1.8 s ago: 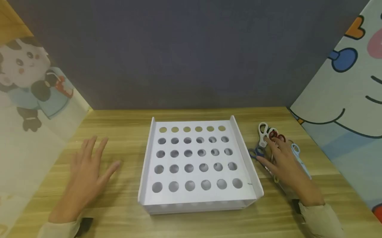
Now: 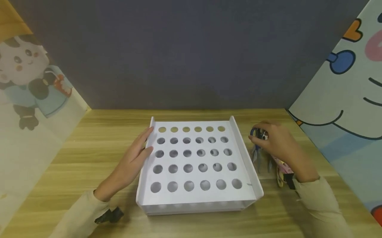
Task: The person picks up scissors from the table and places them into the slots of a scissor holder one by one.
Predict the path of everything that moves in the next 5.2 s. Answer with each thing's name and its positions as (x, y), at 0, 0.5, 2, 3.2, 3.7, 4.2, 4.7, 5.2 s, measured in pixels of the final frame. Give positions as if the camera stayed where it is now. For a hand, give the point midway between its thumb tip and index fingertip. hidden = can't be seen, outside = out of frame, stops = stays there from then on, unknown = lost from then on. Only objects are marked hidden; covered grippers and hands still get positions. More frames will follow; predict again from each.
dark blue scissors: (257, 144) (261, 132) (275, 110) (229, 118) (226, 120) (223, 122) stops
right hand: (253, 134) (263, 123) (282, 104) (230, 113) (226, 115) (223, 120) (230, 113) (245, 108)

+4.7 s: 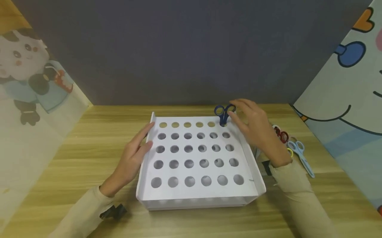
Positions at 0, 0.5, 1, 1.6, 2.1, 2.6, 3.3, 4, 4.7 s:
pink scissors: (281, 159) (281, 159) (281, 159) (281, 159) (281, 159) (280, 161) (273, 153) (277, 147) (279, 145)
right hand: (232, 108) (248, 102) (259, 108) (276, 116) (283, 139) (286, 162) (284, 151) (290, 143) (288, 138)

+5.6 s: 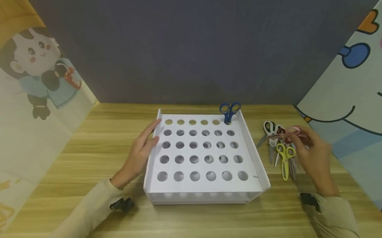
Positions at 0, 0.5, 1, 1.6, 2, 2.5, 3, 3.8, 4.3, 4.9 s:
pink scissors: (286, 135) (281, 124) (279, 110) (257, 102) (236, 100) (214, 103) (207, 109) (204, 121) stops
right hand: (295, 132) (288, 122) (288, 107) (265, 97) (240, 94) (214, 97) (203, 104) (203, 120) (212, 115) (240, 121)

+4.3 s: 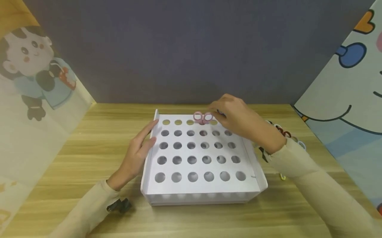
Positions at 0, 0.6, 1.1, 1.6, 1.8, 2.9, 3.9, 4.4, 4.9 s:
yellow scissors: (282, 176) (282, 176) (282, 176) (282, 176) (282, 176) (290, 161) (288, 160) (287, 156) (284, 150)
right hand: (211, 113) (238, 118) (260, 125) (276, 135) (280, 138) (285, 149) (283, 148) (283, 144) (286, 139)

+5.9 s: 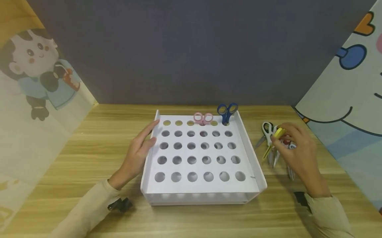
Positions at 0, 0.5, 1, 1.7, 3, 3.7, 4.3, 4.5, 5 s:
yellow scissors: (273, 141) (272, 134) (270, 125) (250, 113) (181, 100) (176, 110) (177, 118) stops
right hand: (280, 133) (277, 127) (276, 120) (251, 109) (177, 100) (171, 109) (173, 122) (174, 122) (177, 119)

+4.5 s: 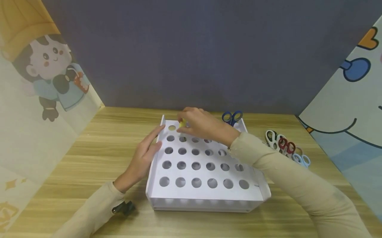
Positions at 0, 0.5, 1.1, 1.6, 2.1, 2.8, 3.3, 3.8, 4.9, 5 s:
light blue scissors: (302, 161) (302, 161) (302, 161) (302, 161) (302, 161) (302, 161) (302, 161) (308, 171) (313, 174) (313, 174)
right hand: (179, 127) (183, 125) (195, 124) (215, 126) (255, 129) (296, 141) (304, 155) (304, 161) stops

